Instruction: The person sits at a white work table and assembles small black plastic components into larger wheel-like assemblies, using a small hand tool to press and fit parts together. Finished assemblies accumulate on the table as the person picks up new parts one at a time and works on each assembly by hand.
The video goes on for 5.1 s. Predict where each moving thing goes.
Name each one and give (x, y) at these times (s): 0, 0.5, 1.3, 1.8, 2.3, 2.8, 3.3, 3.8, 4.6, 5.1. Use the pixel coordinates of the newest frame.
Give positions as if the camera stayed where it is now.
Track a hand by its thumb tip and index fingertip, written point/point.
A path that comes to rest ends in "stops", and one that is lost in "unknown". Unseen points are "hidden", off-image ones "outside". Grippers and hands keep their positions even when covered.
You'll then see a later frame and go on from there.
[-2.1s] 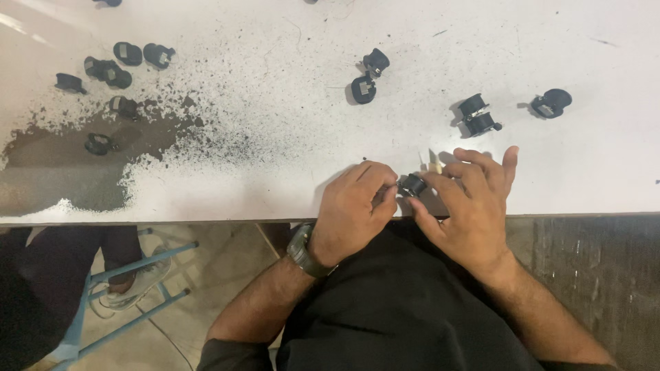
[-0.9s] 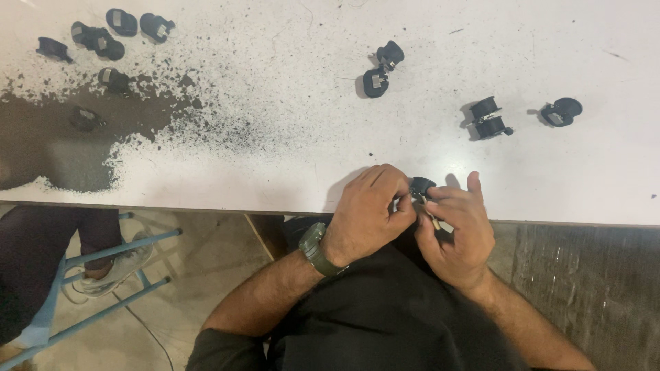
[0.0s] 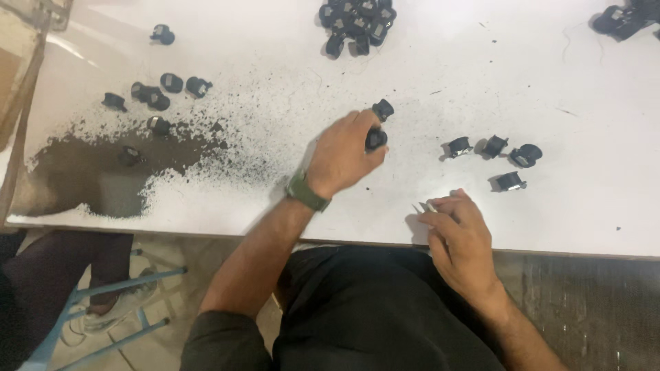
small yellow-handled snips: (427, 209) (424, 196) (421, 240) (421, 239) (417, 243) (418, 239) (423, 196) (427, 198) stops
black plastic spool: (375, 139) (414, 211) (406, 208) (407, 206) (404, 205) (405, 204) (408, 208) (413, 208) stops
left hand: (388, 156)/(376, 133) (394, 226)/(404, 198) (396, 223)/(395, 214) (400, 223)/(401, 218) (394, 220)/(393, 213) (389, 222)/(392, 212) (398, 204)/(395, 201) (389, 217)/(390, 209) stops
right hand: (431, 230)/(422, 216) (408, 228)/(417, 202) (413, 235)/(418, 227) (413, 234)/(418, 226) (411, 237)/(413, 234) (411, 229)/(409, 224) (409, 225)/(414, 202) (411, 226)/(421, 204) stops

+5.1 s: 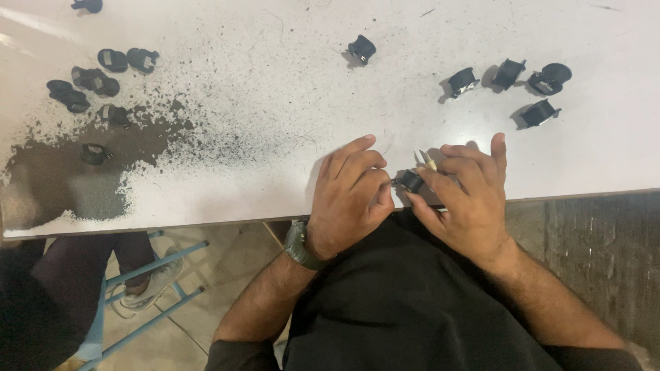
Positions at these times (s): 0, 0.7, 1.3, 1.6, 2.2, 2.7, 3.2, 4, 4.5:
small yellow-handled snips: (429, 163) (430, 162) (432, 162) (431, 162) (431, 158) (427, 203) (472, 144) (421, 156) (432, 159)
black plastic spool: (409, 181) (411, 179) (412, 179) (413, 179) (412, 177) (412, 174) (463, 129) (525, 99) (525, 99)
black plastic spool: (362, 49) (362, 49) (362, 49) (362, 49) (362, 49) (362, 49) (362, 49) (404, 173) (413, 174)
left hand: (385, 186)/(383, 182) (389, 186)/(387, 183) (390, 184)/(389, 182) (403, 193)/(403, 186) (391, 181)/(388, 175) (394, 185)/(385, 180) (369, 163)/(365, 162) (391, 190)/(395, 165) (382, 198)/(375, 176)
right hand: (413, 194)/(421, 171) (412, 194)/(422, 171) (413, 193)/(425, 172) (413, 195)/(423, 172) (417, 192)/(425, 166) (416, 195)/(421, 190) (467, 153)/(474, 147) (407, 194)/(415, 163) (413, 193)/(426, 168)

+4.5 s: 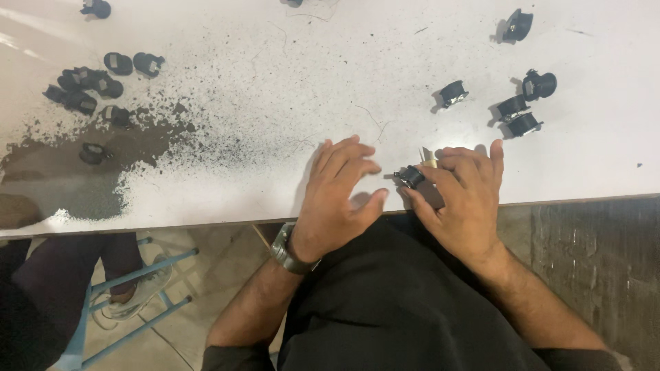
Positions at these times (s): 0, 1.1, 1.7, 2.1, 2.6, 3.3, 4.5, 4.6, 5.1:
small yellow-handled snips: (428, 161) (429, 205) (432, 209) (421, 202) (425, 194) (426, 162) (422, 166) stops
left hand: (382, 195)/(375, 175) (398, 190)/(398, 183) (400, 187)/(398, 181) (399, 187)/(398, 178) (390, 184)/(386, 171) (402, 175)/(390, 172) (385, 199)/(379, 188) (388, 203)/(382, 180) (396, 188)/(395, 185)
right hand: (410, 192)/(422, 169) (419, 196)/(423, 192) (418, 198)/(422, 194) (419, 201)/(421, 200) (427, 195)/(424, 190) (405, 198)/(420, 174) (405, 200)/(415, 176) stops

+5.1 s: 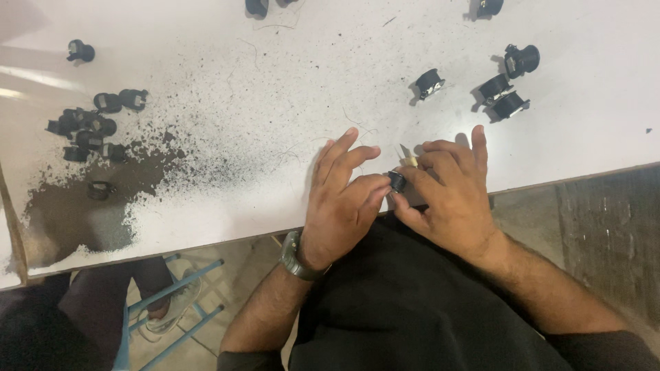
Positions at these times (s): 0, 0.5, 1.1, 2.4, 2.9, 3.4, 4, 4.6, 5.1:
small yellow-handled snips: (409, 161) (409, 161) (412, 157) hidden hidden outside (387, 159) (418, 143) (473, 139)
black plastic spool: (395, 182) (393, 182) (393, 181) outside hidden hidden hidden hidden hidden
black plastic spool: (429, 83) (429, 83) (429, 83) (471, 98) hidden hidden hidden hidden hidden
bunch of black plastic spools: (87, 134) (87, 134) (87, 134) (87, 134) (87, 134) (87, 134) (58, 110) (257, 55) (324, 43)
left hand: (382, 188)/(381, 185) (377, 189)/(374, 188) (373, 186)/(369, 179) (503, 136)/(506, 18) outside (224, 186)/(197, 149) outside outside (361, 65)/(336, 26)
right hand: (396, 197)/(402, 171) (393, 196)/(402, 173) (400, 195)/(402, 169) outside unknown

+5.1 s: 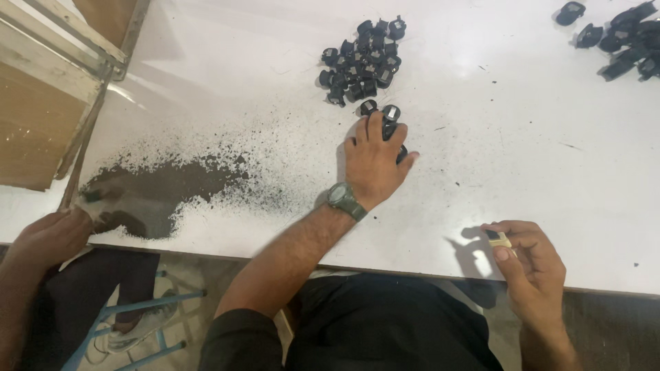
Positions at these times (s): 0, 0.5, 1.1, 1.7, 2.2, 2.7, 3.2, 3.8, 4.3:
small yellow-handled snips: (498, 239) (479, 236) (469, 231) (421, 238) (433, 244) (426, 283) (425, 285) (416, 280) (440, 239)
black plastic spool: hidden (395, 226) (391, 226) (399, 252) (407, 253) stops
bunch of black plastic spools: (388, 134) (391, 198) (372, 179) stops
left hand: (414, 158)/(403, 125) (404, 251)/(414, 204) (412, 241)/(374, 215) (402, 269)/(392, 229) (393, 269)/(394, 256) (398, 267)/(399, 260) (402, 264)/(401, 258) (396, 264)/(395, 258) (403, 263)/(396, 242)
right hand: (500, 247)/(497, 246) (478, 245)/(481, 245) (479, 245)/(467, 239) (406, 267)/(412, 242) (415, 273)/(423, 252) (417, 277)/(421, 269) (415, 280)/(419, 274) (414, 280)/(415, 278) (424, 272)/(429, 248)

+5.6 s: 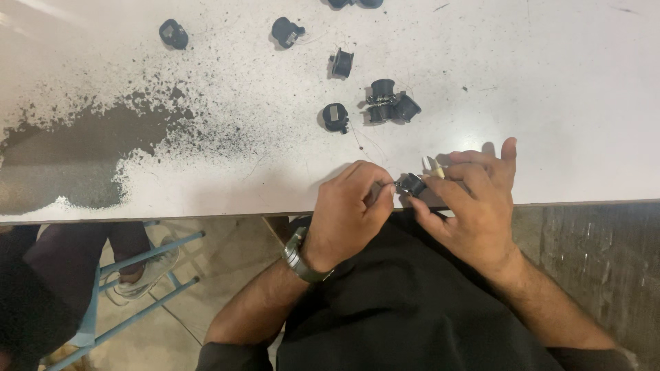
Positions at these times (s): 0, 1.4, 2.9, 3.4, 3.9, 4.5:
small yellow-handled snips: (435, 170) (502, 153) (426, 213) (426, 214) (418, 208) (427, 162)
black plastic spool: (411, 184) (603, 36) stops
black plastic spool: (405, 107) (406, 103) (407, 182) stops
left hand: (391, 187)/(386, 182) (434, 102)/(395, 99) (398, 200)/(397, 195) (393, 193)/(392, 188) (391, 197)/(393, 188) (390, 187)/(392, 178)
right hand: (417, 199)/(426, 182) (499, 160)/(514, 151) (415, 206)/(421, 204) (418, 207)/(422, 206) (417, 203)/(417, 209) (410, 197)/(419, 171)

